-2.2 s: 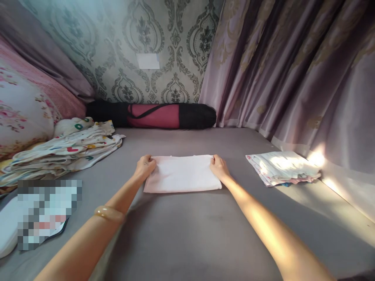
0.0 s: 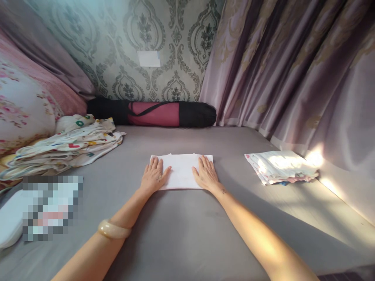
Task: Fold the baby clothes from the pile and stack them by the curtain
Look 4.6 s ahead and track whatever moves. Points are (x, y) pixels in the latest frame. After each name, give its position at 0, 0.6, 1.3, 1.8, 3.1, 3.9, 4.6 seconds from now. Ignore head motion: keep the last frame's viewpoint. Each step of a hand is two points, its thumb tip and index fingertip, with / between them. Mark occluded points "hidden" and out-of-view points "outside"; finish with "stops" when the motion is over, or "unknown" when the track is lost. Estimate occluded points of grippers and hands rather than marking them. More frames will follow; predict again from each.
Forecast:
left hand: (169, 168)/(161, 161) (165, 171)/(160, 163) (163, 171)/(158, 164) (161, 169)/(159, 162) (144, 166)/(151, 159) (138, 164)/(143, 156) (166, 172)/(167, 164)
right hand: (194, 168)/(199, 158) (198, 166)/(202, 158) (195, 162)/(197, 155) (190, 162)/(193, 153) (160, 169)/(163, 159) (144, 176)/(148, 162) (170, 169)/(171, 158)

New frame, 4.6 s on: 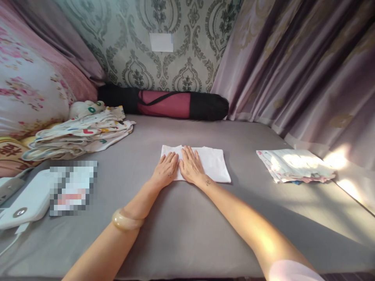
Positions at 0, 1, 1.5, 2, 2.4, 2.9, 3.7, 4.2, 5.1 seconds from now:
white folded baby garment: (195, 164) (195, 164) (193, 164) (197, 160) (201, 149) (194, 166) stops
left hand: (177, 163)/(178, 156) (176, 158)/(175, 153) (173, 150)/(173, 149) (176, 141)/(172, 140) (163, 144)/(168, 143) (158, 172)/(170, 171) (190, 161)/(191, 153) (183, 159)/(179, 151) (175, 159)/(172, 151)
right hand: (182, 161)/(183, 150) (212, 161)/(212, 154) (214, 152)/(212, 149) (221, 145)/(219, 145) (235, 154)/(223, 152) (230, 176)/(219, 180) (193, 162)/(191, 152) (202, 161)/(201, 152) (210, 159)/(210, 152)

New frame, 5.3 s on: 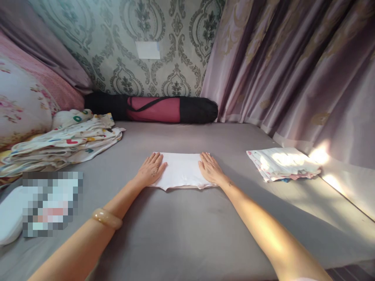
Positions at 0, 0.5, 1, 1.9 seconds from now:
left hand: (165, 164)/(162, 156) (169, 172)/(166, 162) (161, 171)/(163, 163) (142, 167)/(148, 160)
right hand: (199, 162)/(201, 155) (183, 168)/(183, 156) (177, 169)/(178, 157) (152, 176)/(154, 163)

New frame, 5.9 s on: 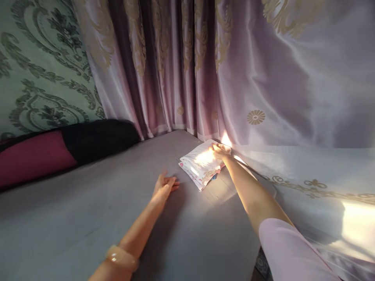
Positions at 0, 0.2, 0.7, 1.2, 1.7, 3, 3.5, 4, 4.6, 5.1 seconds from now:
left hand: (176, 176)/(168, 171) (143, 189)/(140, 184) (63, 240)/(66, 228) (58, 239)/(63, 228) outside unknown
right hand: (210, 148)/(211, 145) (198, 152)/(199, 146) (192, 162)/(188, 156) (147, 199)/(144, 190) unknown

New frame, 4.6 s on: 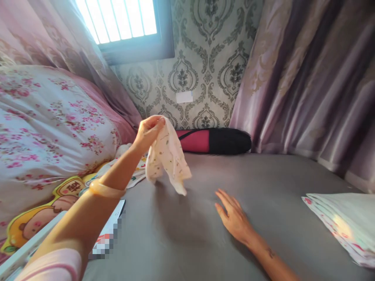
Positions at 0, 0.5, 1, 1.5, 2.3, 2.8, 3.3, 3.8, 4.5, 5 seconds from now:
cream printed button-up baby shirt: (166, 153) (211, 197) (244, 216) (239, 222) (236, 217) (236, 216) (234, 220) (233, 219) (232, 209) (223, 179)
left hand: (166, 120)/(167, 122) (215, 157)/(213, 163) (234, 196)/(237, 183) (241, 191)/(239, 193) (221, 185)/(220, 185) (211, 202)/(209, 201) (222, 186)/(222, 185) (226, 190)/(225, 191) (213, 177)/(211, 180) (196, 150)/(195, 142)
right hand: (217, 204)/(214, 193) (248, 186)/(238, 186) (302, 205)/(286, 200) (278, 223)/(272, 219) (250, 185)/(251, 190) (254, 185)/(253, 186) (233, 198)/(227, 196) (229, 193)/(226, 191) (248, 185)/(243, 180) (272, 153)/(263, 149)

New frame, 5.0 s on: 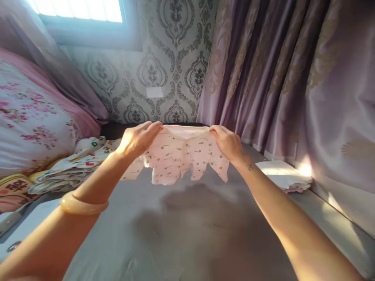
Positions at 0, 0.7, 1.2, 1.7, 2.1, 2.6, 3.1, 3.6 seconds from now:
cream printed button-up baby shirt: (183, 153) (183, 164) (182, 154) (187, 150) (188, 153) (188, 151) (184, 179) (182, 211)
left hand: (160, 130)/(162, 126) (160, 138)/(159, 142) (164, 133)/(164, 138) (167, 130)/(168, 135) (173, 130)/(173, 134) (169, 130)/(169, 131) (151, 132)/(151, 134) (168, 174)/(165, 179)
right hand: (212, 132)/(209, 131) (205, 143)/(204, 145) (205, 142)/(203, 144) (207, 135)/(206, 137) (209, 128)/(209, 131) (215, 131)/(212, 132) (223, 137)/(219, 139) (199, 173)/(199, 177)

